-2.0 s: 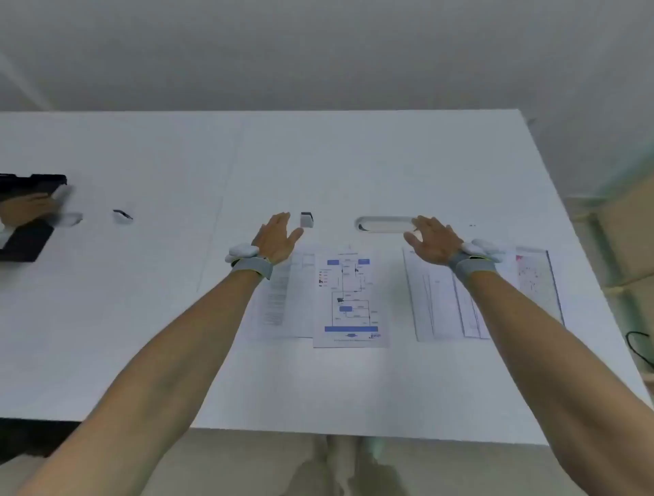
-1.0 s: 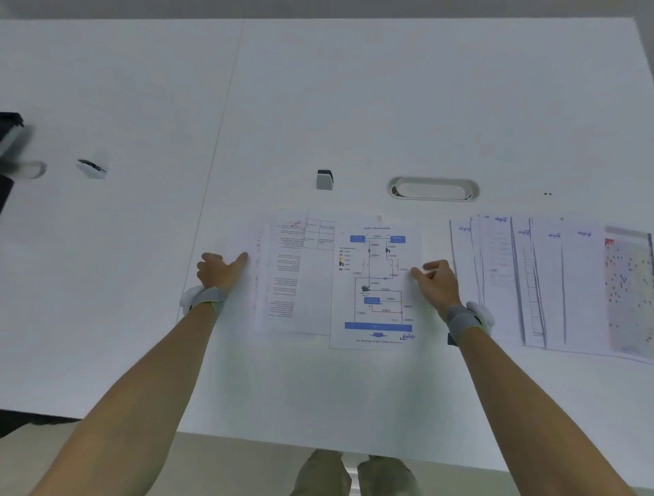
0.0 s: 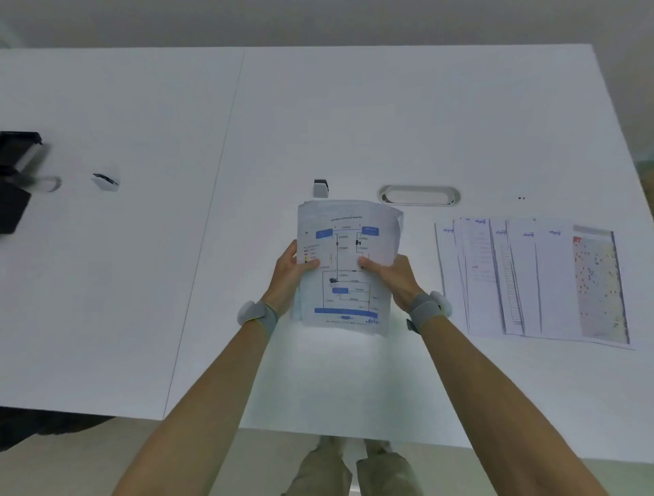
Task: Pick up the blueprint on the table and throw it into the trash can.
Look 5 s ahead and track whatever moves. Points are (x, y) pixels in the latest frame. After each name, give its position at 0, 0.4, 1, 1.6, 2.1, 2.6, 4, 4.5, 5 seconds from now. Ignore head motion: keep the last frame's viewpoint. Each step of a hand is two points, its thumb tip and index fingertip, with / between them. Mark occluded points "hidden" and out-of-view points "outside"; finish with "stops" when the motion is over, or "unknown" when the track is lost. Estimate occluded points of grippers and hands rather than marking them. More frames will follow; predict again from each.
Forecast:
paper stack with blue flow diagram: (345, 266) (347, 241) (346, 262) (345, 263) (410, 239) (619, 292) outside outside outside
left hand: (321, 261)/(317, 244) (322, 245)/(315, 221) (328, 281)/(322, 264) (323, 275)/(319, 262) (383, 266)/(383, 251) (573, 313)/(575, 289) outside outside outside
right hand: (358, 260)/(364, 256) (360, 243)/(371, 234) (360, 274)/(373, 259) (361, 281)/(373, 269) (433, 281)/(440, 268) (641, 358)/(640, 341) outside outside outside

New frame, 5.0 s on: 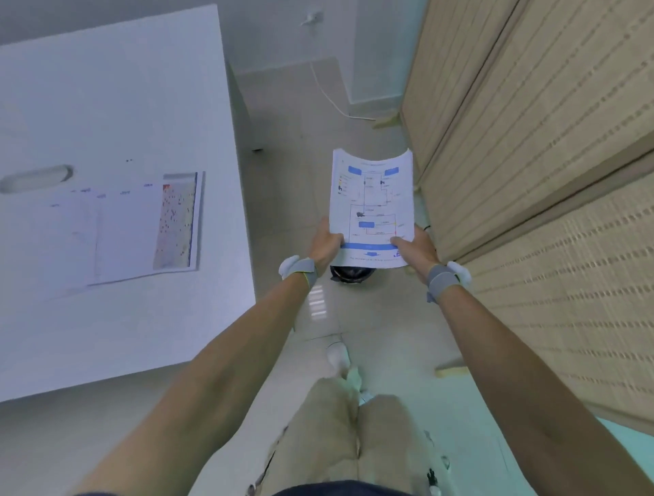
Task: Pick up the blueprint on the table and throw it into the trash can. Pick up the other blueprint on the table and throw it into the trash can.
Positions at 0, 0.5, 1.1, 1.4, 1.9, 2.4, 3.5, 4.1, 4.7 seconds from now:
paper stack with blue flow diagram: (372, 211) (365, 241) (358, 276) (356, 271) stops
left hand: (340, 244)/(338, 227) (347, 259)/(342, 249) (341, 279)/(338, 276) (343, 271)/(335, 275) (332, 242)/(324, 237) (262, 216)/(245, 207) outside outside (56, 219)/(43, 226)
right hand: (395, 239)/(395, 227) (387, 250)/(388, 246) (374, 277)/(373, 278) (370, 271)/(374, 277) (368, 239)/(372, 237) (323, 196)/(325, 179) (126, 238)/(147, 210) (139, 234)/(164, 211) (167, 202)/(193, 199)

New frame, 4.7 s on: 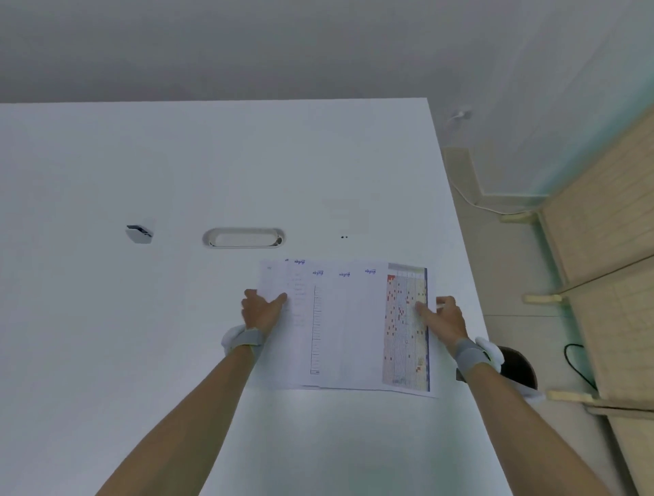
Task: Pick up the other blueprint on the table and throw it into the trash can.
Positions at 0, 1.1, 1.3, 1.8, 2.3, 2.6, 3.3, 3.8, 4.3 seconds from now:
paper stack with colorful dotted chart: (345, 325) (350, 286) (348, 307) (350, 314) (362, 287) (442, 304) outside outside outside
left hand: (286, 297)/(259, 297) (317, 289)/(309, 263) (316, 332)/(312, 301) (316, 343)/(314, 325) (327, 319)/(326, 294) (396, 351)/(401, 320) outside outside outside
right hand: (415, 304)/(433, 302) (364, 296)/(373, 285) (360, 323)/(373, 310) (359, 337)/(371, 326) (384, 338)/(394, 325) (465, 363)/(477, 351) outside outside outside

